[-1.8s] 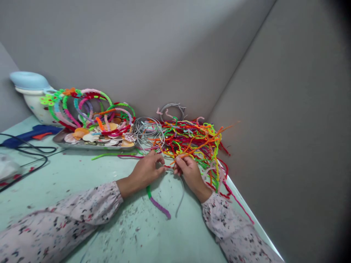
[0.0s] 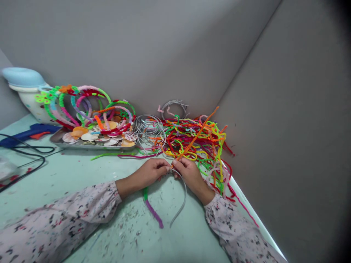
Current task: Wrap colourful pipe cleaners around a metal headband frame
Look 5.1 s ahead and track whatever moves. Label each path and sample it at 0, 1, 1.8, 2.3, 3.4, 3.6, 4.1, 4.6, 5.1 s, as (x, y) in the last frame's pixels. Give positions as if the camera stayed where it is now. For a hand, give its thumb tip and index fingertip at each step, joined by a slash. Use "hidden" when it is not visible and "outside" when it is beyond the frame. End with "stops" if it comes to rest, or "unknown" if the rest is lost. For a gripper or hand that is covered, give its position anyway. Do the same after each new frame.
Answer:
long orange pipe cleaner: (196, 137) (189, 135) (189, 137) (189, 139) (185, 139) (185, 138) (191, 139) (207, 138) (227, 161)
left hand: (171, 168)/(171, 173) (171, 168)/(172, 175) (170, 170)/(171, 175) (168, 174)/(172, 169) (173, 175)/(173, 173) (173, 175)/(174, 174) (173, 175)/(171, 175) (171, 175)/(169, 175) (170, 173)/(166, 173)
right hand: (174, 161)/(175, 168) (174, 168)/(170, 161) (174, 164)/(171, 161) (174, 165)/(172, 162) (175, 166)/(172, 163) (175, 166)/(172, 162) (175, 165)/(172, 162) (173, 166)/(171, 163) (172, 169)/(169, 167)

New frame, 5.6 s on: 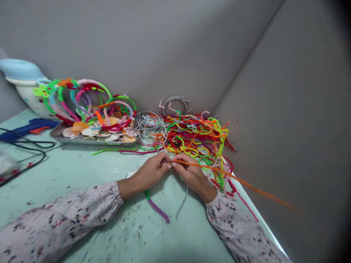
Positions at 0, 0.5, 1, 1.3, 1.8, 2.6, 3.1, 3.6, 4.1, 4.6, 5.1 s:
long orange pipe cleaner: (230, 176) (227, 155) (225, 151) (222, 148) (229, 161) (229, 156) (228, 153) (234, 168) (230, 154) (220, 208) (175, 215)

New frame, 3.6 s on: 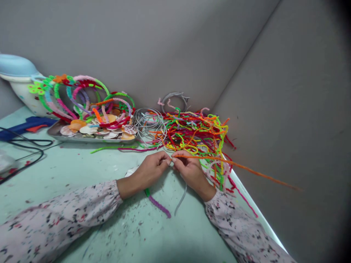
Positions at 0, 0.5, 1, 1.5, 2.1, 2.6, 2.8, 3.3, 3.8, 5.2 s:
long orange pipe cleaner: (233, 164) (229, 151) (219, 204) (175, 211) (192, 208) (170, 210) (169, 211) (170, 212) (169, 214) (170, 215)
right hand: (174, 159)/(171, 157) (174, 158)/(172, 156) (172, 160)/(168, 159) (174, 162)/(167, 160) (172, 160)/(172, 161) (171, 161)/(171, 162) (170, 162)/(171, 162) (172, 164)/(169, 164) (173, 165)/(170, 164) (177, 165)/(175, 165)

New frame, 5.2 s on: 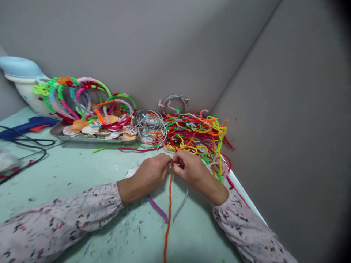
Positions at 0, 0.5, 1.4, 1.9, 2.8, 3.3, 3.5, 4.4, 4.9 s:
metal headband partly wrapped in purple and green: (169, 163) (170, 162) (168, 157) (167, 159) (163, 173) (164, 167) (165, 164) stops
long orange pipe cleaner: (169, 213) (171, 214) (179, 209) (206, 194) (215, 199) (209, 189) (207, 190) (213, 199) (220, 197)
left hand: (168, 165)/(171, 167) (168, 163)/(171, 166) (170, 157)/(170, 164) (171, 160)/(170, 166) (169, 171)/(169, 175) (171, 163)/(175, 167) (170, 161)/(175, 164) (171, 156)/(173, 162) (173, 156)/(176, 163)
right hand: (176, 164)/(175, 164) (175, 164)/(173, 163) (171, 160)/(171, 157) (176, 161)/(171, 161) (176, 166)/(178, 170) (177, 160)/(174, 163) (177, 159)/(172, 161) (182, 164)/(178, 162) (183, 165)/(180, 158)

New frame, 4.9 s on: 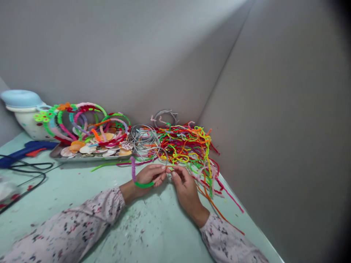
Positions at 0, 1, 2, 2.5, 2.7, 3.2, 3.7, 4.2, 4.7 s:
metal headband partly wrapped in purple and green: (161, 175) (167, 168) (166, 165) (155, 160) (151, 159) (165, 170) (164, 172) stops
long orange pipe cleaner: (208, 198) (200, 179) (199, 177) (192, 160) (188, 153) (193, 159) stops
left hand: (167, 167)/(170, 173) (169, 166)/(165, 169) (168, 167)/(166, 170) (161, 160)/(159, 161) (156, 156)/(154, 157) (167, 167)/(166, 168) (167, 171)/(169, 175) (165, 174)/(166, 177) (163, 174)/(165, 177)
right hand: (176, 174)/(173, 168) (171, 168)/(168, 165) (170, 169)/(167, 168) (171, 172)/(173, 157) (172, 172)/(171, 158) (176, 166)/(170, 167) (171, 166)/(170, 173) (169, 168)/(170, 175) (167, 170)/(168, 177)

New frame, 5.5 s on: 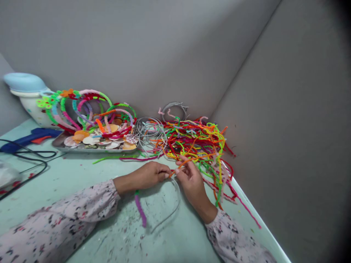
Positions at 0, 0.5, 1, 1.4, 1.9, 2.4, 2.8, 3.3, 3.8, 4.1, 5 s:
metal headband partly wrapped in purple and green: (166, 176) (163, 172) (161, 157) (167, 169) (168, 172) (169, 174) (171, 178) (173, 187) (170, 195) (169, 196) (167, 200)
long orange pipe cleaner: (204, 159) (200, 156) (196, 155) (197, 142) (199, 152) (192, 149) (176, 141) (190, 153) (192, 160) (190, 162) (225, 203)
left hand: (170, 176)/(170, 183) (167, 172)/(167, 177) (165, 158)/(167, 159) (169, 169)/(174, 171) (170, 170)/(174, 172) (171, 176)/(174, 181) (172, 181)/(172, 188) (174, 188)/(177, 193) (170, 197)/(171, 201) (170, 198)/(171, 202) (168, 200)/(167, 206)
right hand: (178, 169)/(180, 157) (211, 151)/(208, 145) (203, 149)/(199, 151) (175, 170)/(174, 166) (175, 172)/(174, 172) (173, 171)/(174, 175) (175, 174)/(170, 174) (178, 190)/(175, 186) (175, 199)/(175, 199) (175, 200)/(175, 199) (177, 205)/(174, 204)

